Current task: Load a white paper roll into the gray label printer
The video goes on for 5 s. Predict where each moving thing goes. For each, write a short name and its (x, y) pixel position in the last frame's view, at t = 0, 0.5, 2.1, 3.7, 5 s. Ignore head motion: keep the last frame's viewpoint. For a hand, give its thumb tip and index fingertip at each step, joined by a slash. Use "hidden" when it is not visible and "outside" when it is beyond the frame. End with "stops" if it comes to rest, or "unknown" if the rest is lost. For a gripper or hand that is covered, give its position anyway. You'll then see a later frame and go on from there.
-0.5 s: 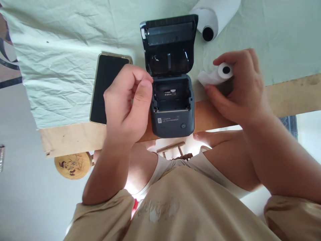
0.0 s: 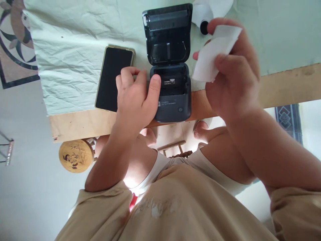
gray label printer: (171, 89) hidden (183, 86) (192, 85) (190, 84)
white paper roll with narrow core: (219, 51) (203, 51) (194, 63) (192, 92) (190, 112)
right hand: (210, 65)/(210, 28) (198, 64)/(192, 28) (190, 74)/(192, 42) unknown

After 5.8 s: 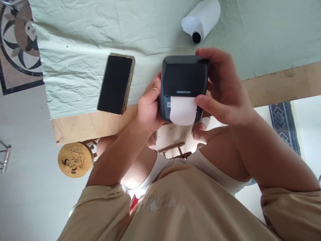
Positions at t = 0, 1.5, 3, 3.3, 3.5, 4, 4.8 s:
gray label printer: (184, 87) (163, 93) (161, 89) (162, 91) (162, 90) (163, 88) (165, 92)
white paper roll with narrow core: (183, 110) hidden hidden (236, 35) stops
white paper roll with wide core: (203, 21) hidden (205, 31) (218, 54) (210, 70) (207, 77) (217, 71)
left hand: (161, 75)/(171, 81) (149, 84)/(157, 78) (142, 81)/(156, 80) (143, 80)/(155, 80) (144, 81)/(156, 81) (144, 79)/(160, 79) (146, 80)/(162, 82)

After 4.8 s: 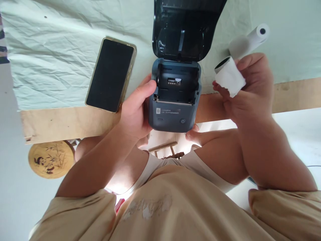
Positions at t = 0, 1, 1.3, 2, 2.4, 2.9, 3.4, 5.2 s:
gray label printer: (175, 92) (184, 96) (184, 94) (183, 93) (183, 94) (187, 89) (187, 96) (186, 95)
white paper roll with wide core: (229, 76) (186, 90) (185, 98) (185, 104) (186, 105) (184, 107) (184, 124) (182, 119)
left hand: (155, 75)/(174, 81) (176, 84)/(180, 75) (179, 96)/(178, 75) (185, 107)/(168, 64) (185, 113)/(167, 64) (183, 108)/(170, 67) (192, 109)/(173, 67) (164, 76)/(181, 78)
right hand: (210, 92)/(237, 71) (195, 95)/(195, 97) (189, 116)/(193, 113) (192, 118)/(199, 101) (199, 111)/(211, 88) (214, 96)/(222, 69) (197, 110)/(199, 67) (192, 116)/(201, 72)

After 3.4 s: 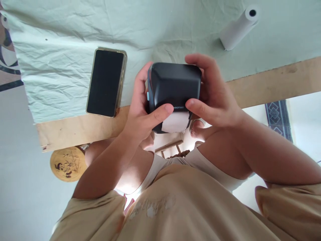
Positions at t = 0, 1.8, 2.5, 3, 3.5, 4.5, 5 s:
white paper roll with narrow core: (240, 27) (240, 27) (240, 27) (240, 27) (240, 27) (241, 24) (279, 23)
white paper roll with wide core: (176, 122) (173, 118) (177, 94) (179, 89) hidden (216, 57) (216, 57)
left hand: (177, 106)/(159, 66) (149, 77)/(166, 77) (163, 86)/(166, 72) (164, 87)/(168, 71) (163, 86)/(165, 70) (162, 84)/(167, 70) (163, 84)/(168, 73)
right hand: (185, 107)/(183, 63) (182, 113)/(185, 68) (221, 49)/(228, 56) (185, 96)/(182, 84) unknown

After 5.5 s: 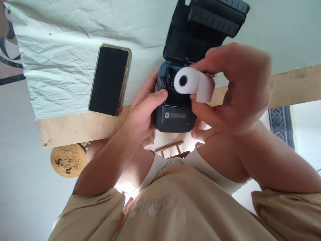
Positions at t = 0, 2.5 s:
gray label printer: (177, 96) (186, 98)
white paper roll with narrow core: (194, 83) (186, 129)
left hand: (169, 85)/(174, 73) (181, 129)/(166, 58)
right hand: (194, 99)/(187, 78) (208, 113)/(209, 99)

